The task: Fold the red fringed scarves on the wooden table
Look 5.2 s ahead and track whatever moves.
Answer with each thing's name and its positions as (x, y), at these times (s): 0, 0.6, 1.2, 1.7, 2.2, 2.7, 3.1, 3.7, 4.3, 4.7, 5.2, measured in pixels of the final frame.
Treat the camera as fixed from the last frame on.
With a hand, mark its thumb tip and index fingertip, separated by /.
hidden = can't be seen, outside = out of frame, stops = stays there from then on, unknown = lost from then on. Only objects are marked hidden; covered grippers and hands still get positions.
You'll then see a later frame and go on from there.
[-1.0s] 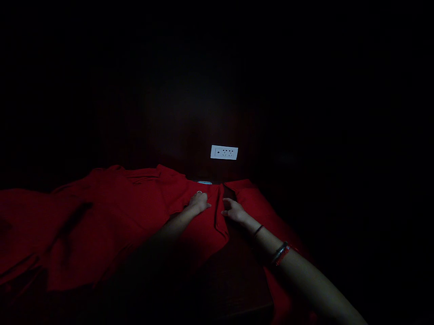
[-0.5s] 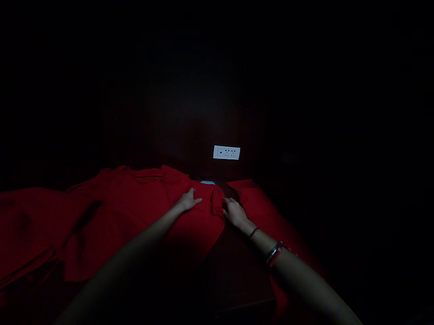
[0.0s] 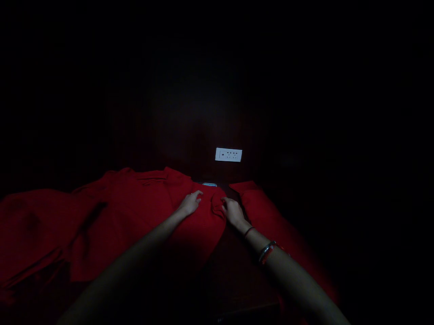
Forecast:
red fringed scarf: (193, 235) (194, 235) (190, 240) (185, 259) (179, 266) (173, 278) stops
red fringed scarf: (123, 222) (123, 222) (123, 222) (123, 222) (123, 222) (115, 220) (140, 225) (178, 224) (215, 210) (204, 215) (206, 224)
left hand: (199, 199)/(202, 195) (201, 215)/(199, 203) (193, 243)/(196, 226) (187, 276)/(195, 248) (173, 260)/(182, 237) (87, 202)/(88, 201) (166, 175)/(169, 171) (186, 203)/(190, 204) (185, 247)/(185, 227) (168, 258)/(175, 240) (183, 203)/(186, 204)
right hand: (223, 206)/(220, 200) (236, 205)/(236, 203) (214, 214)/(219, 202) unknown

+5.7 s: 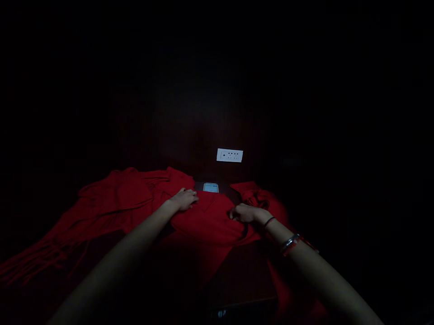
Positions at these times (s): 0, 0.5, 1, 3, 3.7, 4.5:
red fringed scarf: (214, 218) (226, 210) (228, 221) (224, 224) (211, 221) (211, 221)
left hand: (194, 206)/(200, 206) (194, 188)/(195, 188) (209, 228)/(212, 209) (212, 227)/(210, 214) (180, 204)/(177, 199) (177, 194)/(181, 187)
right hand: (237, 220)/(231, 221) (264, 198)/(264, 200) (238, 212)/(237, 206) (245, 220)/(243, 217) (213, 209)/(217, 198) (225, 210)/(225, 210)

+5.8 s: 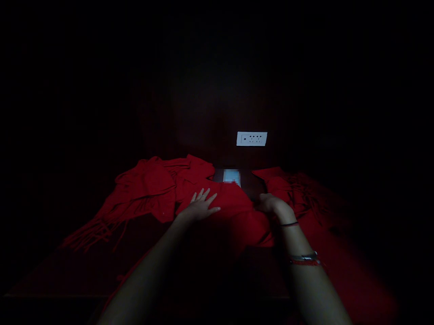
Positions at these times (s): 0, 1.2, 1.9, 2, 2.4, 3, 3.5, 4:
red fringed scarf: (236, 218) (245, 226) (242, 223) (241, 224) (239, 221) (237, 227) (240, 222) (243, 223)
left hand: (220, 208)/(216, 194) (227, 222)/(228, 204) (194, 220)/(203, 192) (197, 222)/(204, 192) (192, 215)/(204, 195) (201, 222)/(209, 202) (202, 219)/(204, 201) (204, 218)/(208, 210)
right hand: (259, 210)/(259, 207) (266, 217)/(262, 219) (257, 204)/(252, 196) (238, 209)/(234, 201) (227, 200)/(225, 201) (221, 205)/(222, 193) (239, 235)/(236, 236) (237, 226)/(235, 225)

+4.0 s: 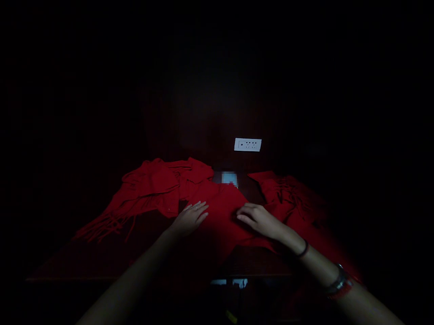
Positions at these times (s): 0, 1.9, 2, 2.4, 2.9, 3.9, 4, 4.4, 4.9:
red fringed scarf: (241, 217) hidden (254, 213) (252, 215) (250, 216) (245, 218) (245, 219) (243, 219) (239, 217)
left hand: (206, 214)/(209, 207) (233, 209)/(233, 200) (235, 210)/(232, 199) (235, 209)/(231, 200) (235, 208)/(229, 197) (212, 189)/(211, 180) (218, 198)/(218, 188) (216, 199)/(209, 190) (201, 196)/(191, 185)

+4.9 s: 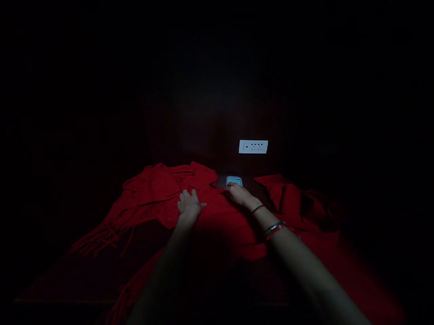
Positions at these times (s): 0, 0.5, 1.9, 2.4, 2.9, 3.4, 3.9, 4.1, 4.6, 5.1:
red fringed scarf: (246, 227) (241, 224) (256, 232) (252, 236) (248, 235) (251, 237) (252, 241) (253, 240) (265, 242) (272, 236)
left hand: (205, 203)/(193, 191) (196, 230)/(193, 195) (212, 201)/(209, 191) (201, 224)/(203, 202) unknown

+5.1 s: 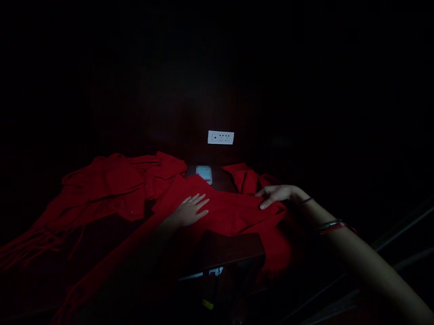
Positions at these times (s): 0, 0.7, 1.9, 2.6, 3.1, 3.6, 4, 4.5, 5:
red fringed scarf: (234, 212) (240, 188) (230, 209) (229, 207) (230, 206) (232, 204) (234, 206) (234, 210) (229, 216)
left hand: (205, 212)/(208, 200) (202, 209)/(204, 197) (207, 219)/(212, 218) (212, 215)/(213, 217) (211, 214)/(211, 217) (209, 211)/(211, 212) (209, 214)/(210, 217) (207, 230)/(206, 231) (204, 212)/(205, 200)
right hand: (263, 211)/(254, 208) (293, 127)/(298, 138) (242, 227)/(233, 220) (244, 222)/(238, 217) (256, 218)/(253, 214) (268, 199)/(266, 195) (277, 195)/(274, 199) (281, 217)/(276, 219) (234, 214)/(231, 207)

